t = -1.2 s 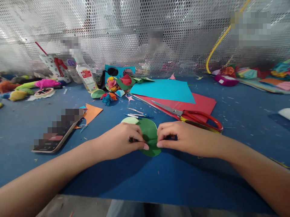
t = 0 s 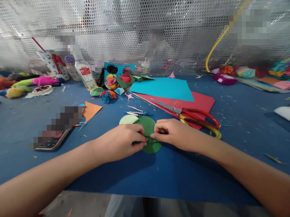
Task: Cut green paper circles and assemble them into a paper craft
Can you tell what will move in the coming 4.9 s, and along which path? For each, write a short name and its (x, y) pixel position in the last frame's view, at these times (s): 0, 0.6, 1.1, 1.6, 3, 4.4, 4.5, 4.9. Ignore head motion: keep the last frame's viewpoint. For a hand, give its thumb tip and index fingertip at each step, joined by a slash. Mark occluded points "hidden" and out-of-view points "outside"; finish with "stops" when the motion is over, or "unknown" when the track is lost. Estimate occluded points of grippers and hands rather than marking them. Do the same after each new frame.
dark green paper circle: (150, 136) (150, 135) (152, 136) (150, 136) (150, 136) (142, 133) (140, 129) (140, 128)
left hand: (144, 143)/(147, 147) (144, 143)/(149, 146) (146, 145)/(150, 148) (146, 143)/(149, 147) (144, 151)/(140, 156) (146, 127)/(147, 115) (145, 122)/(145, 112) (145, 120)/(142, 117)
right hand: (152, 134)/(161, 138) (152, 134)/(162, 138) (157, 139)/(164, 138) (156, 136)/(161, 139) (161, 140)/(168, 134) (156, 132)/(155, 138) (156, 131)/(155, 136) (152, 133)/(147, 134)

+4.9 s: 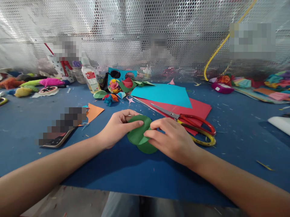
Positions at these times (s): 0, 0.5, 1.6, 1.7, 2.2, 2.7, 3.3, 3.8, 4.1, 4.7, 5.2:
dark green paper circle: (139, 130) (140, 135) (147, 126) (147, 126) (147, 124) stops
left hand: (145, 123)/(141, 120) (144, 124)/(145, 120) (149, 133)/(149, 124) (148, 133)/(150, 124) (146, 129)/(151, 125) (149, 134)/(150, 123) (147, 129)/(147, 132) stops
right hand: (150, 135)/(146, 136) (150, 137)/(144, 139) (149, 124)/(152, 121) (150, 123)/(153, 120) (149, 123)/(152, 119) (151, 121)/(154, 118) (151, 122)/(154, 117) (150, 122)/(152, 119) stops

